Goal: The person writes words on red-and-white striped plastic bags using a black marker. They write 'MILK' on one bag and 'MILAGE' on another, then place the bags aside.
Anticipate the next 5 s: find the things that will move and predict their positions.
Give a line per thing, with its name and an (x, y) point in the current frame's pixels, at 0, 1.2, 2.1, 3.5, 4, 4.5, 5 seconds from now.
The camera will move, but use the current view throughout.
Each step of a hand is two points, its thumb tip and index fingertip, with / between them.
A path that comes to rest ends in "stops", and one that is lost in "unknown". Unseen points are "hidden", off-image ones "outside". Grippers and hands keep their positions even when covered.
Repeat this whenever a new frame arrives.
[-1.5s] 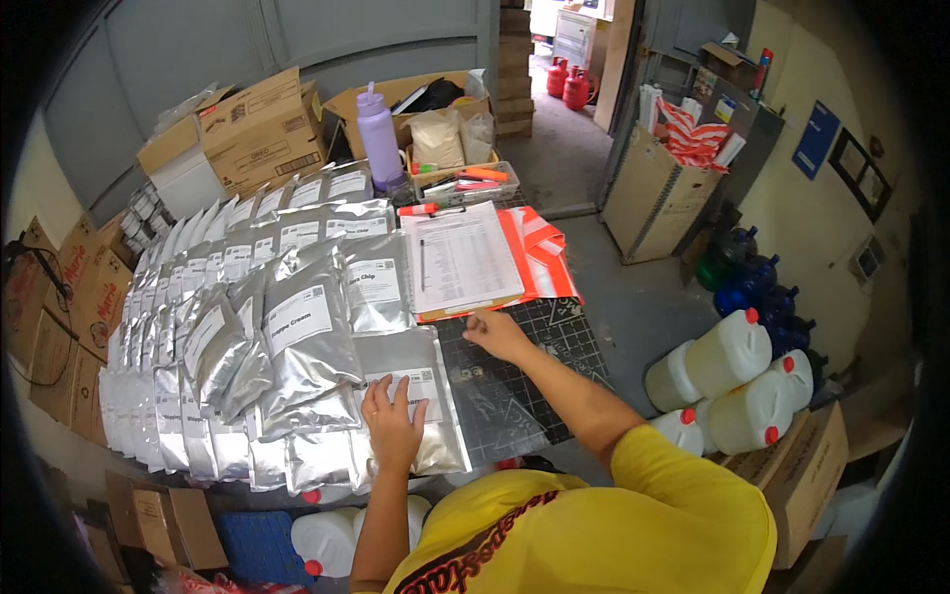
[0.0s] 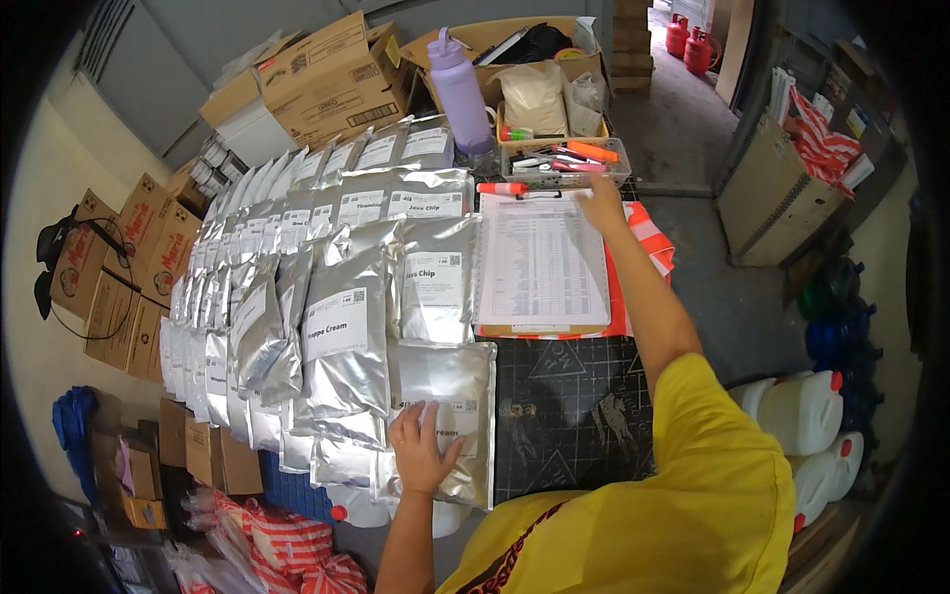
clipboard with printed sheets: (543, 263) (554, 259) (257, 293) (264, 287) (249, 289) (281, 321) (280, 318)
left hand: (461, 438)/(433, 406) (466, 429)/(438, 404) (475, 431)/(447, 405) (476, 431)/(454, 404) (471, 430)/(456, 404) (467, 427)/(458, 401) (463, 424)/(445, 397)
right hand: (575, 195)/(582, 177) (620, 294)/(621, 270) (338, 362)/(338, 299) (348, 363)/(352, 302) (321, 362)/(328, 300) (324, 353)/(338, 333) (682, 330)/(687, 327)

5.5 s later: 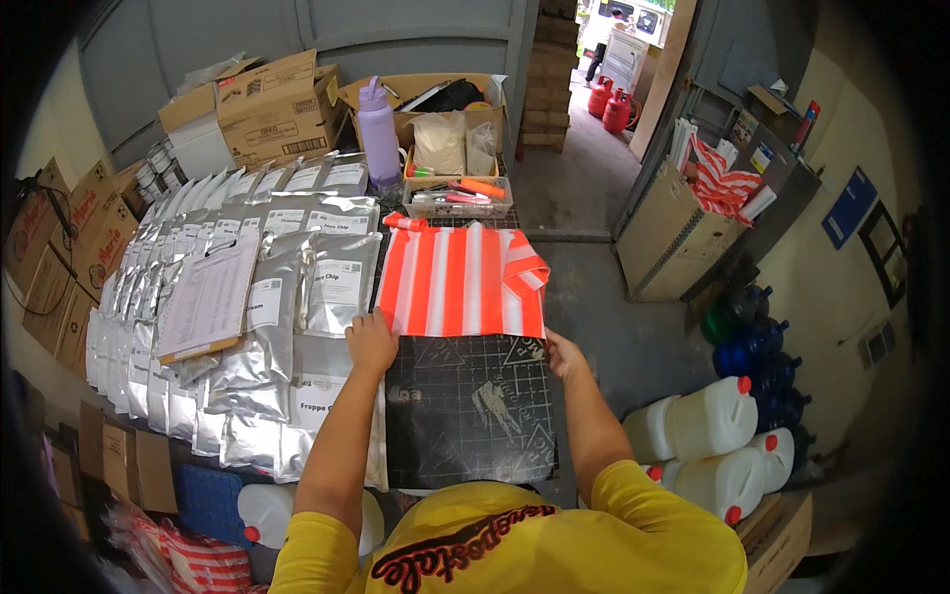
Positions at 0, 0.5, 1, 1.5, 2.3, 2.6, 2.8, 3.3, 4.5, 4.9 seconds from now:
red-and-white striped plastic bag: (460, 282) (486, 287) (443, 316) (440, 346) (442, 346) (438, 349) (441, 350) (446, 350) (435, 356) (446, 348)
left hand: (396, 333)/(378, 316) (395, 312)/(382, 304) (343, 360)/(326, 327) (362, 404)/(345, 377) (361, 405)/(352, 391) (365, 410)/(361, 404) (386, 421)/(386, 413) (392, 343)/(368, 313) (361, 394)/(351, 369) (358, 387)/(349, 363)
right hand: (543, 325)/(538, 333) (573, 322)/(579, 322) (552, 358)/(559, 352) (511, 346)/(522, 338) (523, 319)/(520, 323) (554, 319)/(551, 327) (555, 319)/(550, 328) (557, 318)/(549, 321) (531, 284)/(526, 286) (535, 293)/(549, 280)

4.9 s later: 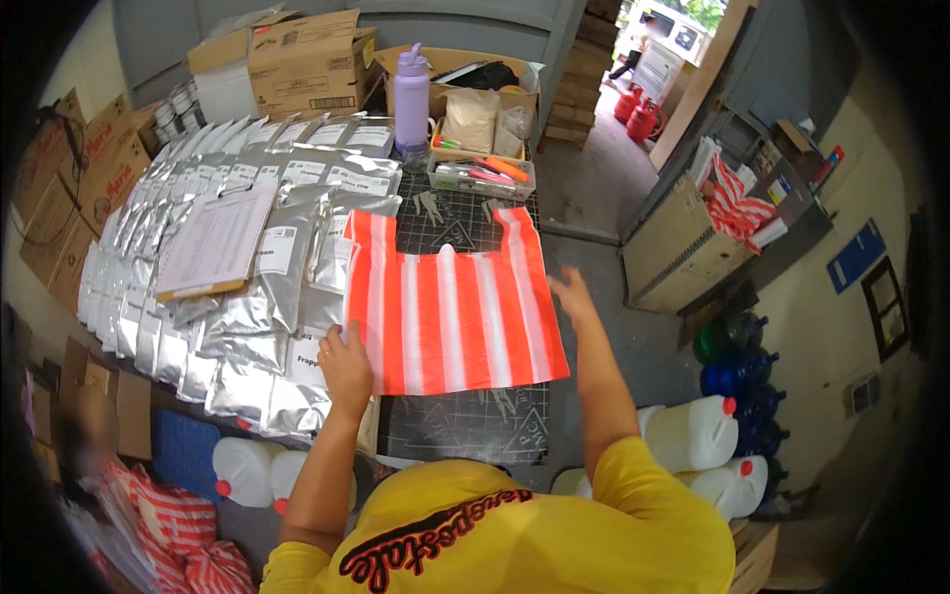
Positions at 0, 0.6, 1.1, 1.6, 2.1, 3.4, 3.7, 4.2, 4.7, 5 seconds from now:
red-and-white striped plastic bag: (451, 319) (473, 344) (460, 349) (451, 328) stops
black marker with silver barrel: hidden hidden hidden hidden hidden (507, 164) (497, 246) (531, 297) (544, 167) (465, 261)
left hand: (356, 347)/(351, 322) (395, 391)/(392, 357) (442, 435)/(416, 414) (472, 415)/(444, 408) (476, 411)/(444, 407) (471, 408)/(439, 416) (472, 403)/(437, 413) (545, 325)/(511, 314) (515, 393)/(483, 397) (451, 405)/(413, 393)
right hand: (545, 278)/(560, 268) (582, 358)/(585, 360) (556, 290)/(558, 288) (509, 239)/(511, 232) (498, 187)/(497, 185) (508, 166)/(507, 159) (498, 258)/(497, 252) (525, 323)/(525, 327) (529, 160)/(525, 173) (462, 253)/(445, 259)

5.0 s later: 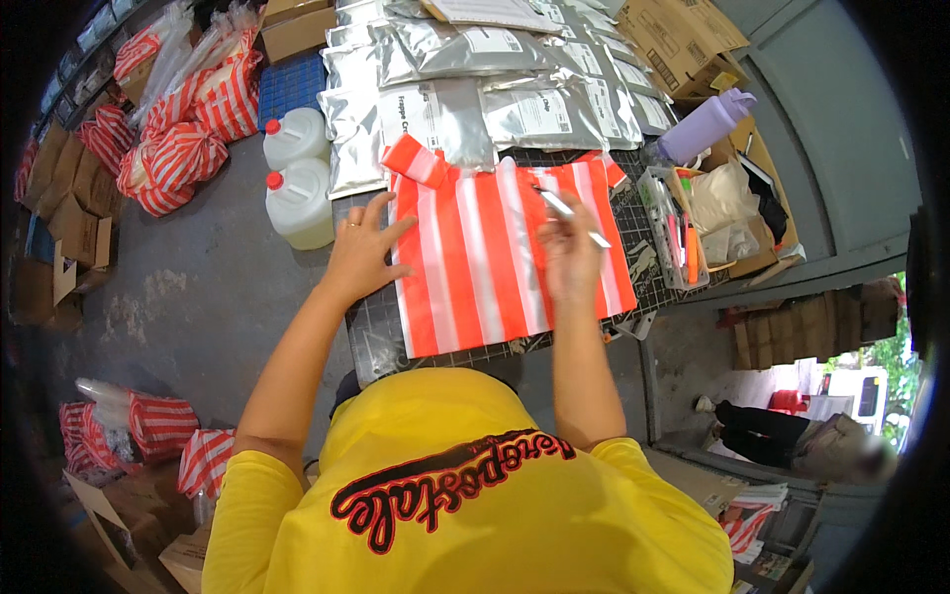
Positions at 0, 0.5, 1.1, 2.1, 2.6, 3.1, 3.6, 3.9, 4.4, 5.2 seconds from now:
clipboard with printed sheets: (490, 10) (490, 10) (479, 7) (467, 42) stops
black marker with silver barrel: (572, 217) (523, 243) stops
left hand: (407, 266)/(405, 217) (418, 53)/(409, 64) (435, 17)/(434, 20) (511, 100)/(512, 106) (479, 193)/(475, 182) (400, 254)/(399, 227) (392, 254)/(404, 227) stops
right hand: (578, 208)/(564, 196) (508, 235)/(520, 228) (503, 236)/(519, 228) (505, 237)/(517, 232) (508, 239)/(517, 234) (506, 243)/(517, 238) (508, 243)/(518, 240) (508, 244)/(516, 232) stops

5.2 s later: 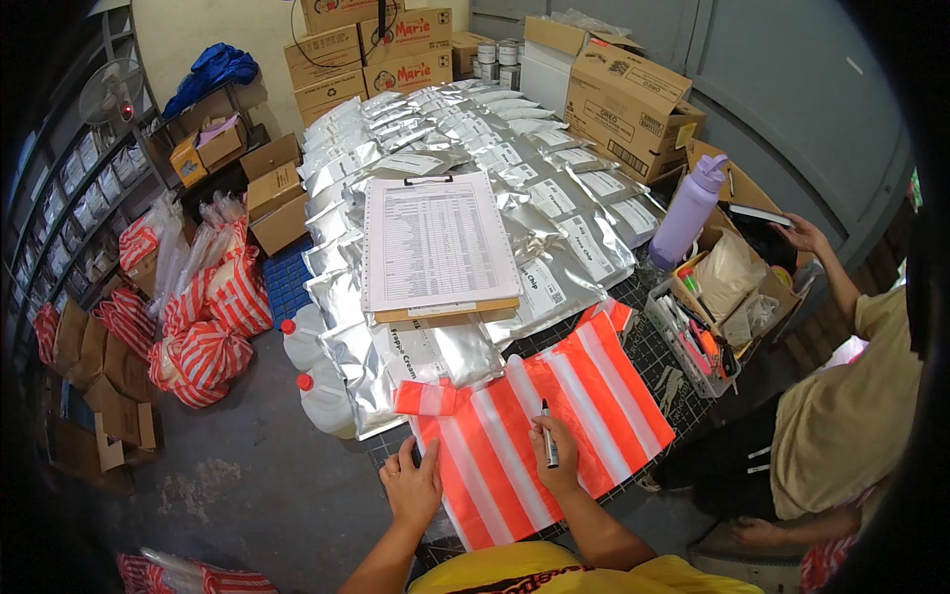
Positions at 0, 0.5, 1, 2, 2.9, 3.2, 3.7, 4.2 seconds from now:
black marker with silver barrel: (548, 435) (550, 434) (547, 441) (520, 442) (465, 444) (463, 445) (475, 464) (498, 507)
left hand: (434, 467)/(436, 443) (433, 465)/(434, 441) (515, 495)/(516, 474) (432, 471)/(429, 452) stops
right hand: (531, 433)/(535, 421) (535, 432)/(538, 422) (529, 432)/(517, 424) (500, 443)/(502, 439) (446, 454)/(451, 451) (444, 454)/(451, 451) (456, 474)/(462, 471) (477, 514)/(482, 510)

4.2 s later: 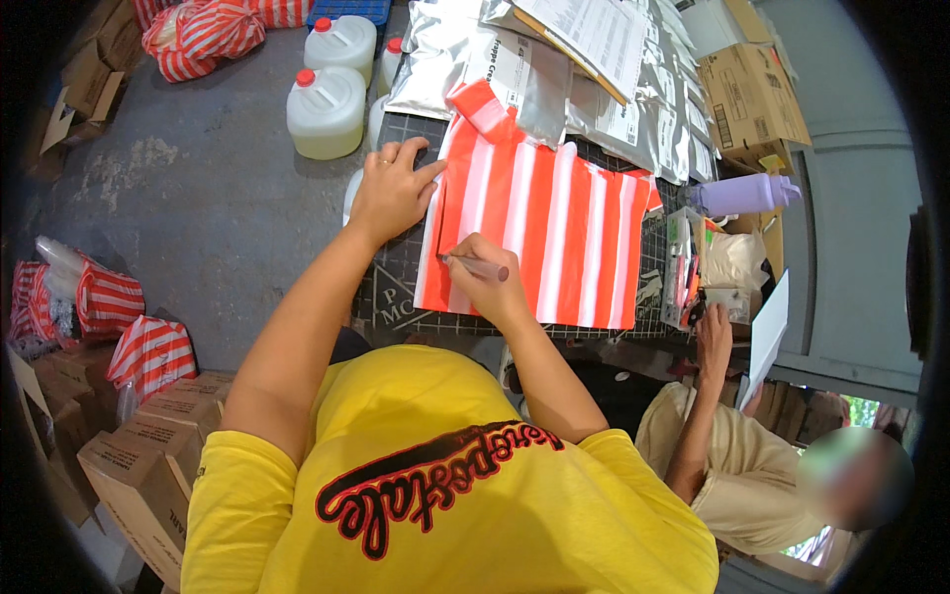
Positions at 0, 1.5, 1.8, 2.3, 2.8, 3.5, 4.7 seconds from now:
black marker with silver barrel: (475, 266) (489, 194) (495, 238) (495, 286) (496, 289) (515, 194) (491, 283)
right hand: (450, 260)/(455, 260) (462, 192)/(464, 192) (467, 234)/(472, 236) (469, 280)/(475, 285) (469, 283)/(475, 286) (491, 185)/(494, 189) (466, 275)/(473, 278)

